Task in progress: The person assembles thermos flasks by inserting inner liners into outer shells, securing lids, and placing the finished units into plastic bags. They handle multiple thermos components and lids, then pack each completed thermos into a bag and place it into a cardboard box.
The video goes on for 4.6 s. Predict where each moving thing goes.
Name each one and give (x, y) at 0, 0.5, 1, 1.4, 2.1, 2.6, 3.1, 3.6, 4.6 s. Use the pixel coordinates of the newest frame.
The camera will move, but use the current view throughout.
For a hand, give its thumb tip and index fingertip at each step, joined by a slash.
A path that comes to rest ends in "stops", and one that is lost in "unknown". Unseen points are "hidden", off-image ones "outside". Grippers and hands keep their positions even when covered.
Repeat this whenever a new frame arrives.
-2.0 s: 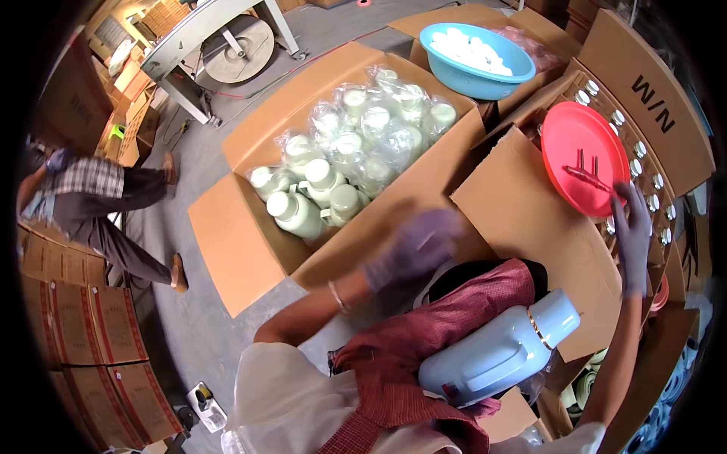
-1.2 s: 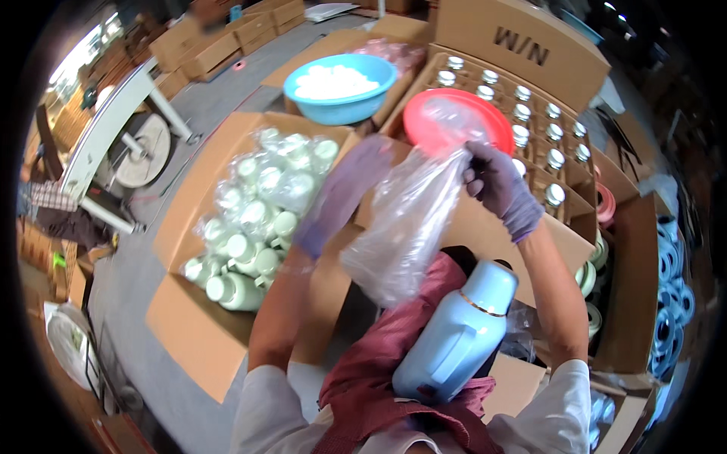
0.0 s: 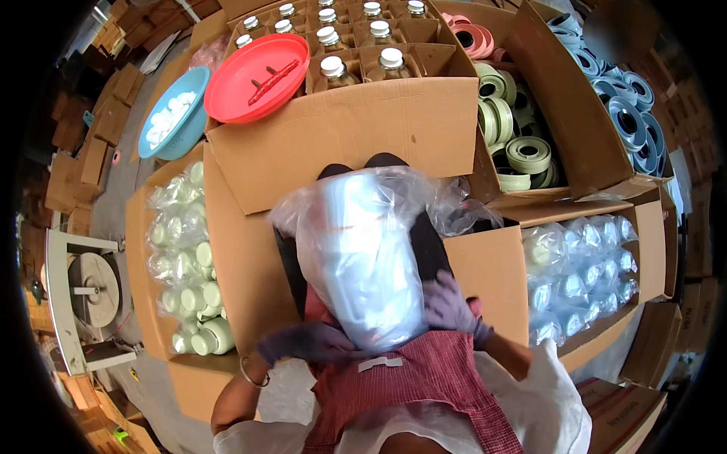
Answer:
assembled blue thermos: (366, 267) (307, 303) (207, 340) (222, 341) stops
clear plastic bag: (358, 244) (289, 300) (202, 339) (222, 340) stops
green cup lid: (203, 342) (203, 342) (200, 339) (198, 337) (200, 275) (269, 61) (261, 61) stops
green thermos shell: (220, 336) (220, 336) (220, 336) (220, 336) (220, 336) (202, 333) (348, 219) (373, 257) (388, 247)
silver glass liner with white cap: (391, 67) (391, 67) (391, 67) (391, 67) (391, 67) (391, 67) (391, 67) (391, 67) (398, 53)
left hand: (344, 344)/(348, 340) (273, 328)/(270, 309) (205, 359)/(198, 350) (194, 330)/(192, 328) (177, 296)/(184, 278) (197, 339)/(174, 330) (283, 274)/(287, 260) (348, 218)/(366, 217) (359, 71)/(363, 79)
right hand: (428, 318)/(423, 308) (405, 327)/(399, 317) (279, 273)/(261, 268) (335, 214)/(318, 204) (213, 299)/(201, 281) (281, 70)/(277, 49) (366, 190)/(382, 181) (518, 167)/(528, 147) (410, 32)/(416, 17)

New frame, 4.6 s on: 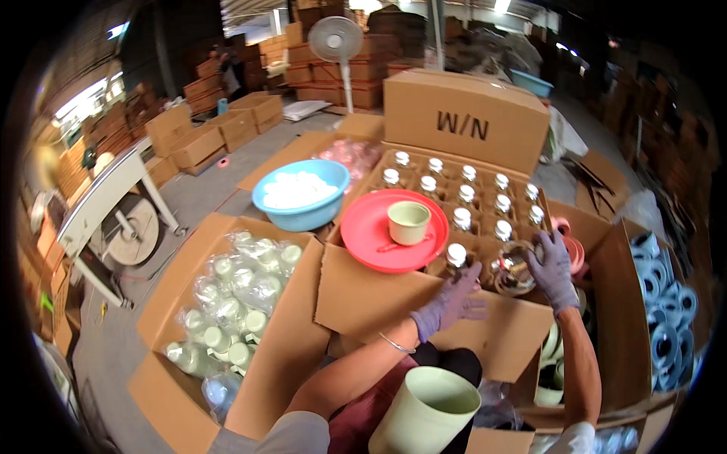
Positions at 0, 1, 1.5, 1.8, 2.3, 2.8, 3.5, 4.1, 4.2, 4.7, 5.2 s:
green thermos shell: (423, 417) (377, 424) (368, 393) (418, 339) (405, 363) (408, 415) (414, 428) (414, 428) (414, 428) (414, 428) (401, 441)
silver glass liner with white cap: (513, 270) (466, 348) (428, 395) (488, 329) (463, 370) (434, 383) (444, 393) hidden hidden hidden hidden
green thermos base ring: (572, 373) (572, 373) (572, 373) (572, 373) (572, 373) (572, 373) (521, 306) (477, 279) (513, 282) (432, 371) (421, 389)
left hand: (476, 269)/(473, 272) (346, 395)/(356, 370) (382, 401)/(399, 370) (413, 375)/(417, 345) (392, 382)/(396, 355) (425, 392)/(431, 381) (498, 363)/(513, 326) (457, 345)/(469, 301) (488, 362)/(491, 296) (412, 396)/(431, 369) (410, 386)/(428, 370)
right hand: (528, 252)/(538, 239) outside/(415, 423) (412, 449)/(412, 384) (463, 368)/(513, 304) (435, 382)/(460, 317) (509, 404)/(519, 388) (540, 323)/(556, 294) (472, 316)/(484, 279) (483, 317)/(495, 280) (482, 351)/(465, 342) (449, 392)/(433, 373)

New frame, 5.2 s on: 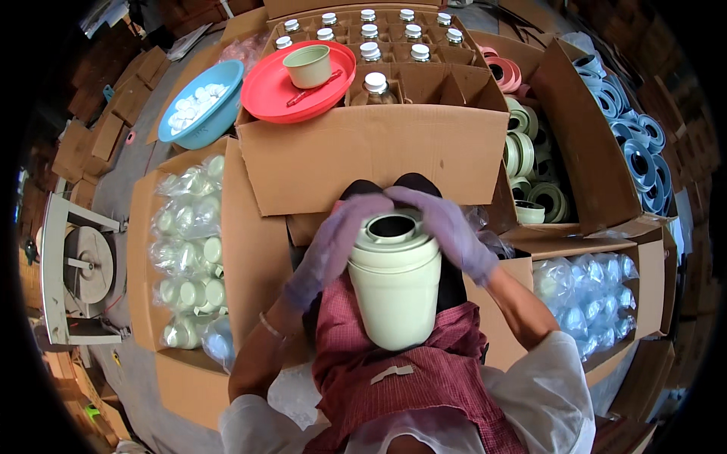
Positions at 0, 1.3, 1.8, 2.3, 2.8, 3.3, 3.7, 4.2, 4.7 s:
green cup lid: (308, 66) (308, 66) (308, 66) (308, 66) (311, 66) (342, 155) (389, 180) (332, 245) hidden
green thermos shell: (396, 301) (435, 249) (404, 252) (396, 215) (207, 165) (254, 106) (293, 120) (267, 135) (330, 239)
green thermos base ring: (393, 236) (510, 256) (484, 229) (468, 184) (150, 125) (186, 79) (227, 80) (234, 56) (360, 208)
left hand: (377, 232)/(388, 206) (406, 249)/(419, 228) (364, 221)/(371, 211) (332, 214)/(340, 199) (227, 216)/(226, 196) (310, 156)/(277, 135) (337, 176)/(315, 149) (286, 207)/(273, 188) (285, 229)/(292, 223)
right hand: (420, 222)/(394, 206) (496, 215)/(480, 204) (495, 193)/(473, 167) (473, 152)/(447, 124) (312, 77)/(307, 40) (347, 178)/(347, 112) (386, 197)/(411, 147) (448, 227)/(444, 211) (336, 80)/(328, 69)

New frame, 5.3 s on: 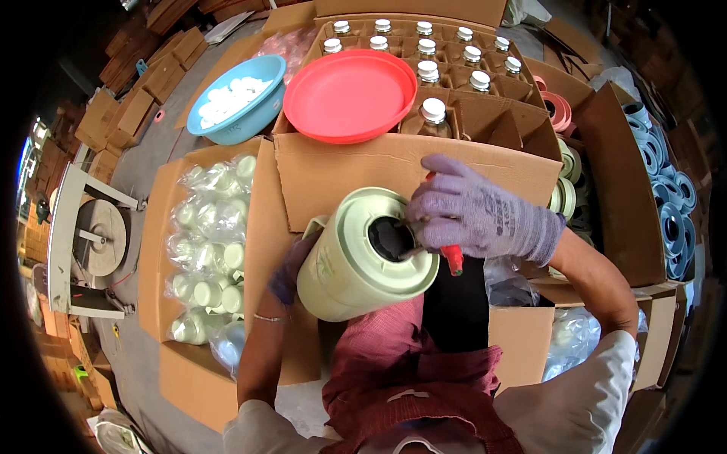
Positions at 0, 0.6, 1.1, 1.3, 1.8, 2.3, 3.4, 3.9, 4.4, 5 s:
green cup lid: hidden hidden (467, 266) (471, 277) (471, 277) (471, 277) (466, 290) (403, 252) (537, 204) (603, 298)
green thermos shell: (352, 263) (336, 231) (441, 346) (441, 348) (441, 348) (441, 348) (428, 346) (396, 340) (527, 291) (567, 310)
green thermos base ring: (389, 242) (410, 237) (446, 395) (447, 397) (447, 397) hidden hidden hidden hidden hidden
red two-pronged wrench: (445, 233) (508, 175) (388, 121) stops
clear plastic bag: hidden hidden hidden (551, 362) (561, 320) (490, 107) (406, 320) (383, 316) (508, 265) (554, 293)
blue cup lid: hidden hidden hidden hidden hidden hidden (563, 380) (554, 372) (573, 393) (552, 418)
left hand: (330, 251)/(331, 235) (253, 199)/(262, 192) (404, 325)/(411, 300) (351, 273)/(347, 236) (436, 206)/(443, 194) (494, 198)/(489, 145) (370, 404)/(382, 398) (332, 317)/(347, 308) (460, 301)/(468, 294) (532, 327)/(534, 330)
right hand: (437, 246)/(429, 234) (479, 169)/(471, 169) (440, 180)/(448, 157) (564, 340)/(577, 335) (599, 312)/(585, 314) (549, 48)/(527, 42) (453, 389)/(457, 380) (536, 376)/(556, 356) (571, 385)/(572, 373) (560, 406)/(553, 398)

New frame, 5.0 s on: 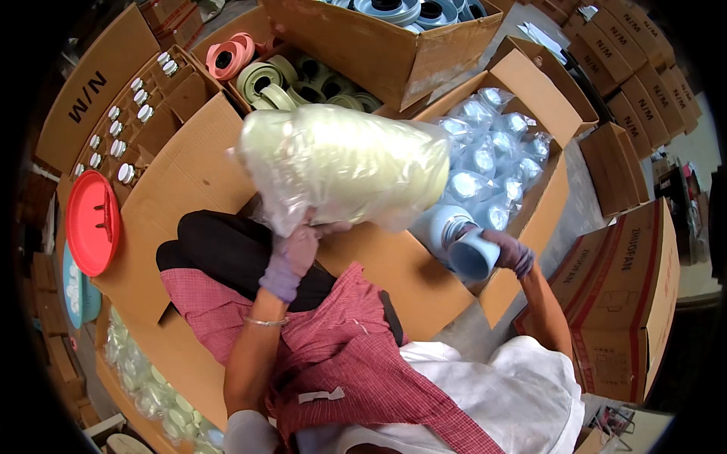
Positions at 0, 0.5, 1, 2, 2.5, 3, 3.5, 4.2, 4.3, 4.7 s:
green cup lid: (264, 142) (316, 132) hidden hidden (424, 157) (425, 214) stops
green thermos shell: (358, 167) (395, 169) (435, 200) (435, 200) (437, 204) (412, 225) stops
round red tray: (92, 222) (92, 222) (92, 222) (92, 222) (96, 183) (90, 187) (90, 187) (89, 189) (94, 184) (91, 189)
clear plastic bag: (341, 167) (377, 163) (435, 194) (435, 194) (437, 194) (422, 219) stops
blue cup lid: (474, 255) (565, 252) (537, 232) (92, 195) stops
blue thermos shell: (443, 229) (530, 203) (455, 102) (228, 304) (228, 304) (228, 302) (232, 299) (209, 290) stops
silver glass liner with white cap: (147, 115) (147, 115) (147, 115) (147, 115) (147, 115) (147, 115) (147, 115) (166, 111) (172, 105) (106, 111)
left hand: (311, 219)/(315, 220) (380, 212)/(384, 192) (356, 175)/(367, 180) (121, 280)/(113, 274) (108, 234)/(109, 222) (164, 288)/(167, 279) (174, 293)/(184, 288) (113, 212)/(105, 209) (112, 208)/(106, 205) (104, 194)/(116, 177)
right hand: (478, 235)/(463, 236) (569, 247)/(565, 218) (552, 265)/(546, 164) (131, 216)/(115, 184) (460, 202)/(469, 189) (437, 263)/(436, 259) (323, 112)/(326, 107) (154, 123)/(150, 111) (163, 118)/(160, 104) (107, 91)/(99, 66)

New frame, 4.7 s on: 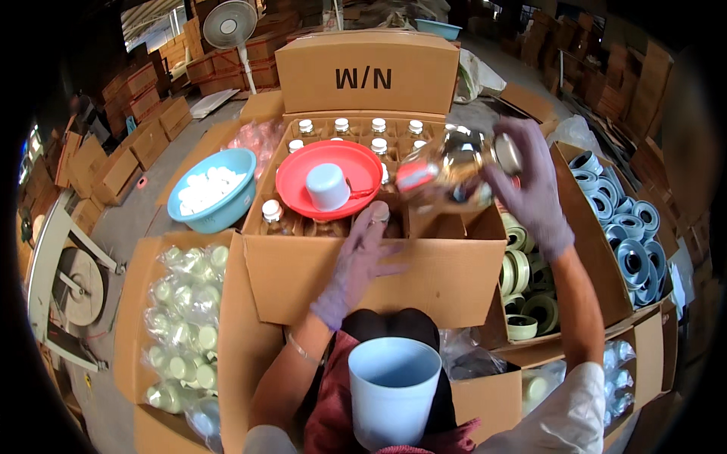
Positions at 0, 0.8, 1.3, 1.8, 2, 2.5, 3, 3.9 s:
blue thermos shell: (393, 390) (349, 413) (365, 339) (370, 337) (374, 339) (379, 397) (393, 392) (393, 392)
silver glass liner with white cap: (454, 170) (436, 274) (420, 333) (436, 322) (467, 373) (382, 366) (393, 369) (393, 369)
blue thermos base ring: (630, 263) (630, 263) (630, 263) (630, 263) (630, 263) (633, 264) (614, 230) (413, 259)
left hand: (372, 223)/(380, 210) (305, 402)/(295, 370) (364, 357)/(347, 321) (360, 347)/(344, 319) (312, 317)/(313, 299) (382, 372)/(398, 361) (428, 309)/(437, 273) (408, 318)/(391, 251)
right hand: (487, 167)/(497, 130) outside/(417, 389) (400, 401)/(439, 321) (403, 375)/(409, 296) (424, 415)/(454, 331) (603, 258)/(613, 243) (639, 232)/(635, 221) (414, 264)/(407, 245)

